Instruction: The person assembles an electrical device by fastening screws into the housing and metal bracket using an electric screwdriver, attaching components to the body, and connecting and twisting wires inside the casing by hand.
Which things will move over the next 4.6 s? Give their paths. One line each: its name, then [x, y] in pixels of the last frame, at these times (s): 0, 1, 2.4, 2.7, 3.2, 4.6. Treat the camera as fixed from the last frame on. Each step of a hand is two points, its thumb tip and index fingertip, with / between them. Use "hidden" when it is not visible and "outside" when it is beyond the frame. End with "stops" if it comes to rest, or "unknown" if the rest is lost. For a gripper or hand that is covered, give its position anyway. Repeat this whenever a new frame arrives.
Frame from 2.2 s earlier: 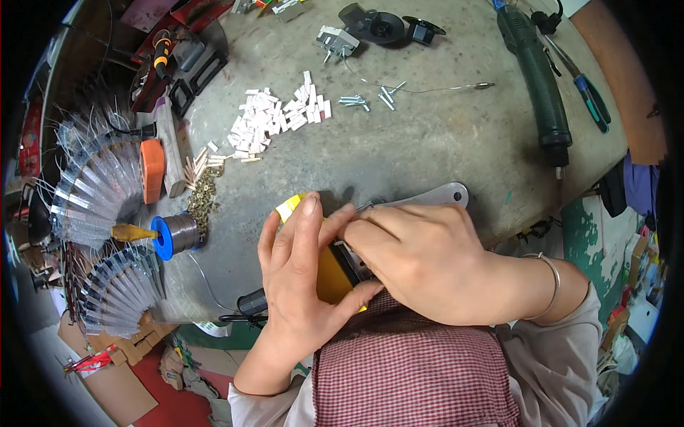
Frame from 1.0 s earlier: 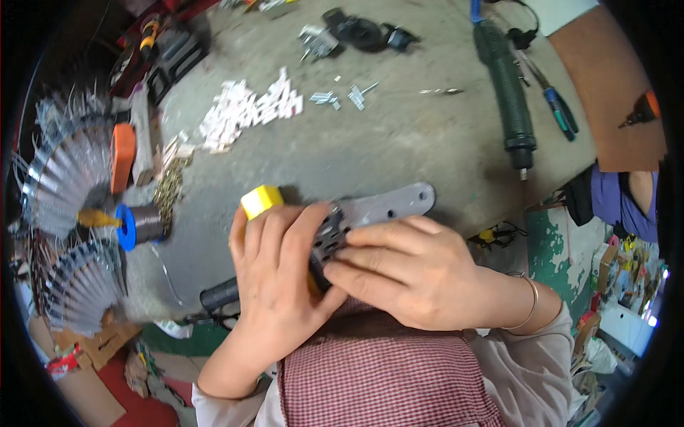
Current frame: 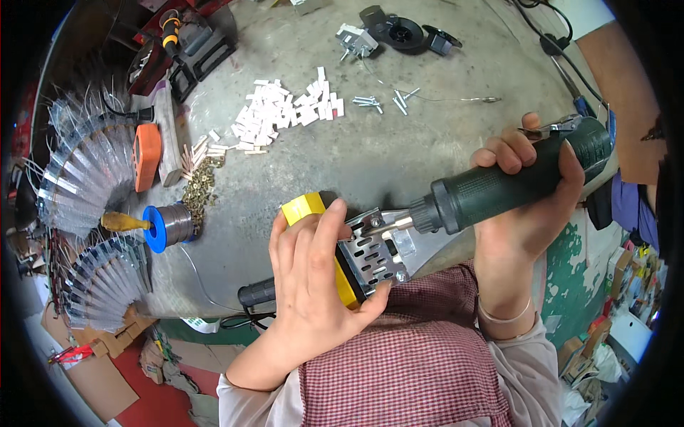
yellow pipe welder body with metal plate and black handle: [355, 265] [355, 263] [349, 263] [349, 262] [349, 260] [329, 244]
dark green electric screwdriver: [502, 187] [499, 192] [486, 172] [466, 164] [464, 163] [505, 234]
left hand: [372, 280]/[337, 200] [374, 279]/[336, 198] [372, 281]/[322, 197] [373, 282]/[327, 203] [372, 288]/[321, 206] [378, 286]/[385, 252]
right hand: [569, 147]/[532, 115] [570, 167]/[532, 123] [548, 137]/[510, 114] [519, 116]/[489, 115] [510, 112]/[478, 112] [581, 197]/[541, 169]

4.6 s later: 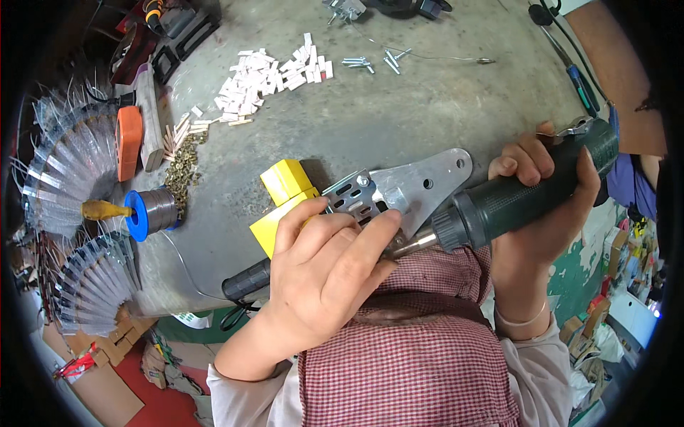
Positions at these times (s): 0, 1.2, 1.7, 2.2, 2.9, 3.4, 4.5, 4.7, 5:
yellow pipe welder body with metal plate and black handle: [326, 213] [333, 208] [336, 210] [329, 204] hidden [297, 222] [323, 185] [340, 188] [345, 188]
dark green electric screwdriver: [518, 194] [501, 202] [500, 207] [518, 182] [562, 70] stops
black power cord with plug: [237, 314] [237, 314] [237, 314] [237, 314] hidden hidden [499, 125] [512, 142] [518, 145]
left hand: [382, 261]/[391, 215] [398, 273]/[386, 210] [396, 277]/[371, 195] [395, 274]/[384, 216] unknown
right hand: [591, 154]/[548, 125] [566, 161]/[536, 154] [566, 171]/[536, 163] [566, 140]/[525, 120] [355, 398]/[259, 276] [496, 152]/[475, 138] [498, 154]/[482, 66] [503, 212]/[517, 134] [566, 167]/[543, 141]

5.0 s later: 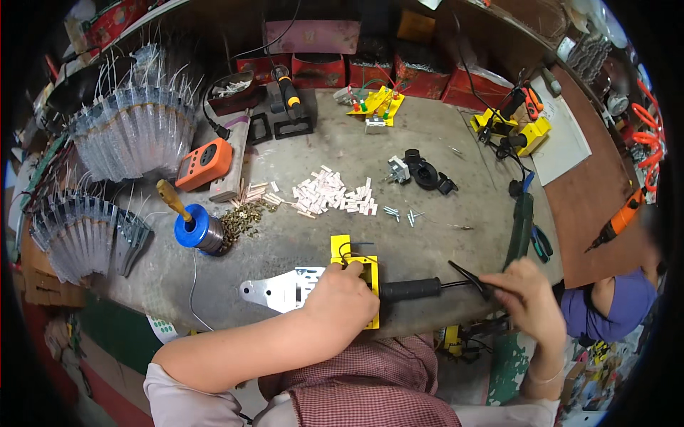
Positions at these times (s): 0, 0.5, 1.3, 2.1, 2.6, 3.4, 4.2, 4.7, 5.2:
yellow pipe welder body with metal plate and black handle: [361, 283] [362, 291] [336, 291] [342, 301] stops
yellow cover plate with red and green indicator lights: [370, 104] [370, 104] [371, 112] [322, 268] [315, 270] [296, 275] [336, 304] [320, 308] [319, 310]
black power cord with plug: [472, 281] [477, 251] hidden [453, 269] stops
left hand: [348, 312]/[346, 306] [346, 307]/[349, 299] [324, 318]/[326, 312] [301, 292]/[318, 255] [331, 306]/[325, 278] [313, 309]/[306, 278] [346, 306]/[349, 277] [336, 299]/[337, 292] [348, 298]/[354, 292]
right hand: [503, 295]/[488, 278] [494, 268]/[480, 266] [367, 103]/[379, 97] [340, 270]/[332, 270] [341, 278]/[332, 263] [341, 275]/[346, 261] [361, 299]/[360, 291] [383, 297]/[386, 295] [387, 300]/[384, 298]

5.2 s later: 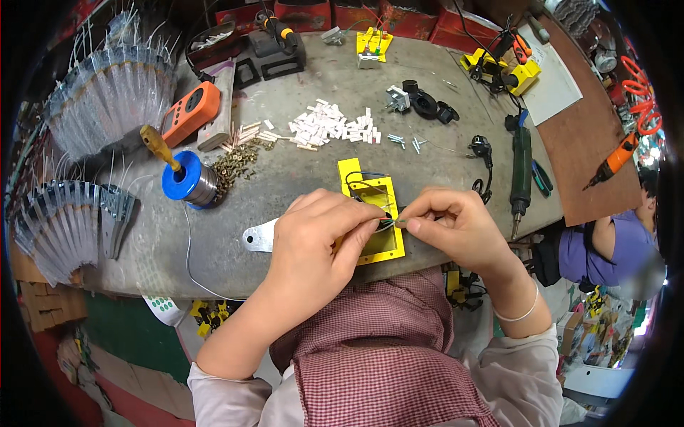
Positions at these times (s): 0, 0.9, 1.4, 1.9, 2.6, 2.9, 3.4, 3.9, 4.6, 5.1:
yellow pipe welder body with metal plate and black handle: [366, 219] [366, 219] [366, 219] [366, 219] [360, 214] [363, 213] [362, 214] [360, 213] [352, 226] [352, 226]
yellow cover plate with red and green indicator lights: [337, 246] [294, 243] [271, 241] [279, 241] [279, 240] [279, 239] [279, 237] [278, 236] [306, 231] [316, 233]
left hand: [368, 227]/[374, 218] [363, 231]/[368, 218] [361, 229]/[363, 220] [373, 235]/[375, 226] [365, 246]/[375, 236] [366, 248]/[374, 235] [367, 253]/[375, 242] [368, 252]/[377, 241] [303, 239]/[297, 202] [316, 253]/[324, 237]
right hand: [407, 225]/[403, 225] [413, 223]/[410, 217] [403, 257]/[410, 248] [401, 229]/[401, 222] [394, 235]/[393, 241] [388, 240]/[398, 234] [391, 247]/[400, 245] [387, 261]/[389, 260] [411, 217]/[410, 212] [394, 220]/[393, 211]

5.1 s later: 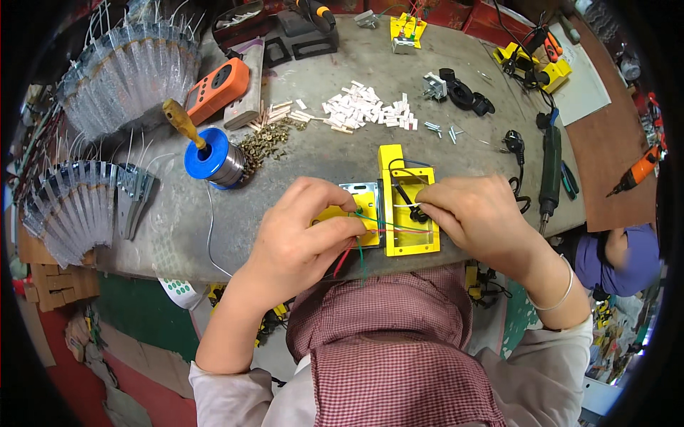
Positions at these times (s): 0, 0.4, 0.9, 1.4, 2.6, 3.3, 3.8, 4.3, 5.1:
yellow pipe welder body with metal plate and black handle: [389, 213] [389, 213] [389, 213] [389, 213] [389, 213] [412, 199] [408, 199] [409, 200] [395, 213]
yellow cover plate with red and green indicator lights: [351, 219] [345, 236] [352, 246] [354, 233] stops
left hand: [348, 240]/[359, 223] [344, 232]/[352, 225] [383, 191]/[386, 186] [378, 211]/[383, 199] [396, 206]/[399, 197] [396, 217]/[410, 206] [405, 220]/[406, 213] [402, 222]/[408, 211] [398, 193]/[409, 179]
right hand: [429, 210]/[429, 201] [434, 207]/[434, 202] [430, 217]/[426, 209] [434, 216]/[416, 198] [432, 207]/[430, 202] [428, 207]/[423, 223] [417, 229]/[424, 219] [422, 237]/[424, 236] [473, 169]/[469, 180]

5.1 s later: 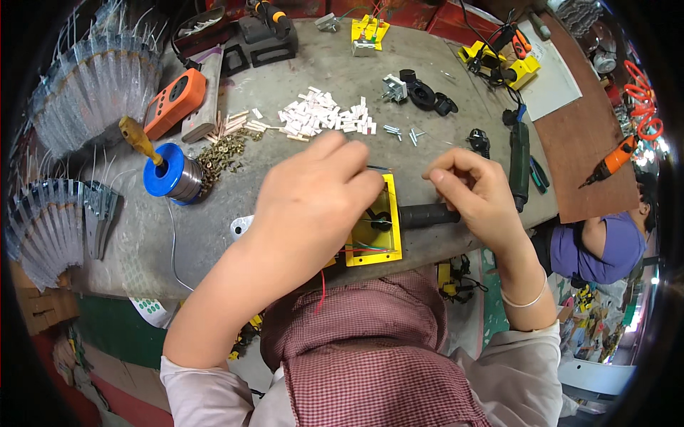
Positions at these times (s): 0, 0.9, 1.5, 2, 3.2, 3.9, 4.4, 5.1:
small white insulating sleeve: hidden hidden hidden [287, 119] [337, 157] [367, 178] [374, 175] hidden
left hand: [356, 202]/[366, 187] [351, 183]/[352, 179] [271, 131]/[272, 124] [279, 119]/[282, 111] [348, 165]/[349, 151] [354, 184]/[362, 169] [348, 177]/[361, 165] [366, 236]/[368, 213]
right hand: [435, 172]/[432, 184] [375, 193]/[376, 192] [392, 157]/[385, 168] [378, 155]/[373, 160] [370, 175]/[366, 174] [378, 194]/[379, 187] [378, 183]/[376, 169] [400, 161]/[396, 162]

